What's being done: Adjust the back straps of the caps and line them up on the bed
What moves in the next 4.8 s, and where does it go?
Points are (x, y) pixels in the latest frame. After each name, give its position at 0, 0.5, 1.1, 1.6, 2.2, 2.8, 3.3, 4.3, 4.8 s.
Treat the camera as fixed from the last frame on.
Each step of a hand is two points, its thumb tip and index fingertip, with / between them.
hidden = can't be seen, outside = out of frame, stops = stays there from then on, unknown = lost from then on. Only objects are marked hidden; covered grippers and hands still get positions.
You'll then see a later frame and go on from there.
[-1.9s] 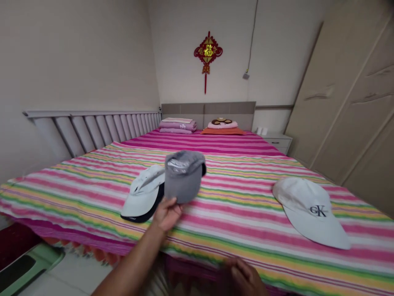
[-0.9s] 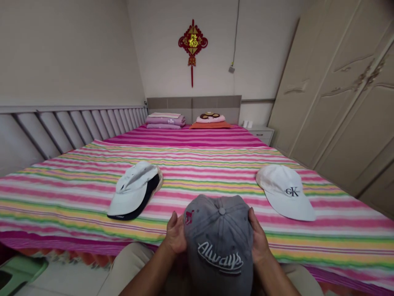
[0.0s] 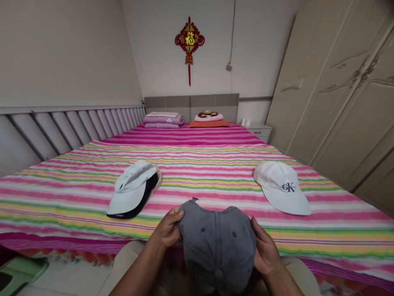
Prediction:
gray "Always" cap: (218, 247) (213, 267) (213, 274) (211, 267) (211, 263) (211, 264) (214, 266) (213, 272) (212, 273)
left hand: (184, 215)/(190, 211) (195, 218)/(198, 216) (205, 225)/(209, 225) (208, 224)/(207, 220) (209, 223)/(208, 220) (209, 228)/(208, 225) (212, 229)/(211, 228) (214, 236)/(216, 233) (212, 237)/(213, 238)
right hand: (249, 220)/(238, 222) (251, 234)/(245, 232) (232, 218)/(227, 224) (218, 218)/(219, 228) (216, 221)/(217, 229) (214, 222)/(217, 223) (212, 221)/(212, 225) (221, 214)/(219, 221) (216, 224)/(216, 225)

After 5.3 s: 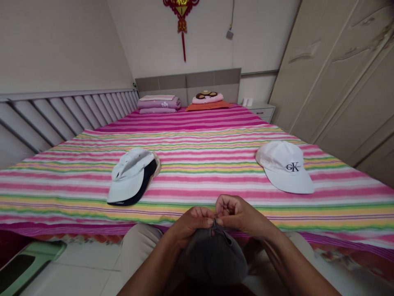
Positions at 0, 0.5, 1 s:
left hand: (214, 222)/(216, 222) (213, 215)/(211, 213) (210, 216)/(215, 214)
right hand: (216, 220)/(220, 215) (216, 215)/(211, 212) (219, 212)/(214, 211)

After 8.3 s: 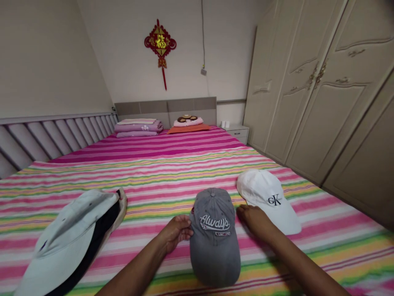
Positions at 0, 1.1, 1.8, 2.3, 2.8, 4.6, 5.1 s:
gray "Always" cap: (214, 234) (217, 233) (233, 206) (233, 207) (231, 206) (227, 214) (227, 214)
white cap with small dark logo and brass buckle: (67, 238) (67, 238) (67, 238) (67, 238) (67, 238) (67, 238) outside
left hand: (194, 221)/(191, 224) (214, 193)/(218, 190) (225, 176)/(228, 174) (224, 176)/(225, 172) (214, 214)/(213, 217) outside (28, 286)/(23, 287)
right hand: (244, 214)/(241, 218) (237, 266)/(232, 279) (244, 228)/(247, 239) (248, 230)/(248, 242) (241, 234)/(251, 246) unknown

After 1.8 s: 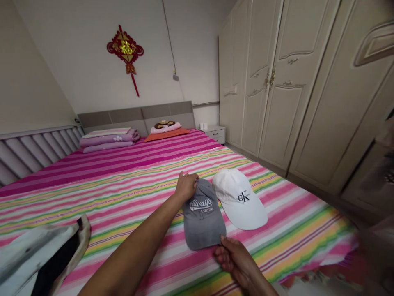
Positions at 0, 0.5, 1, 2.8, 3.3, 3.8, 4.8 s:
gray "Always" cap: (203, 214) (204, 214) (202, 214) (197, 224) stops
white cap with small dark logo and brass buckle: (28, 257) (28, 257) (28, 257) (28, 257) outside outside outside
left hand: (196, 183)/(199, 179) (196, 183)/(197, 178) (189, 225)/(189, 228) outside outside outside outside
right hand: (217, 233)/(220, 244) (222, 234)/(221, 247) (214, 241)/(223, 252) unknown

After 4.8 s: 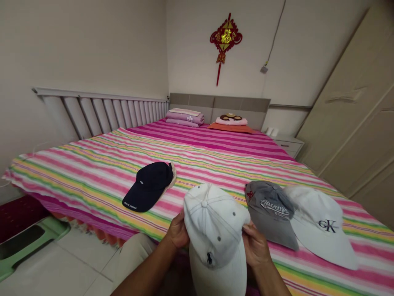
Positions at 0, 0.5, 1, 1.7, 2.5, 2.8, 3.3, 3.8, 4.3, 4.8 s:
white cap with small dark logo and brass buckle: (215, 234) (214, 241) (216, 260) (217, 280) (214, 289) (216, 289) (215, 289) (217, 293) outside outside
left hand: (187, 211)/(195, 210) (182, 199)/(200, 200) (189, 213)/(193, 218) (205, 226)/(209, 221) (216, 239)/(217, 221) (218, 241)/(222, 231) (217, 236)/(220, 227) (219, 243)/(224, 232) (226, 252)/(236, 241) (226, 253)/(237, 239)
right hand: (241, 224)/(241, 219) (250, 221)/(240, 219) (258, 247)/(248, 240) (269, 267)/(266, 268) (270, 259)/(261, 257) (265, 257)/(259, 260) (244, 242)/(247, 254) (239, 244)/(244, 255) (236, 245)/(243, 257) (235, 245)/(241, 257)

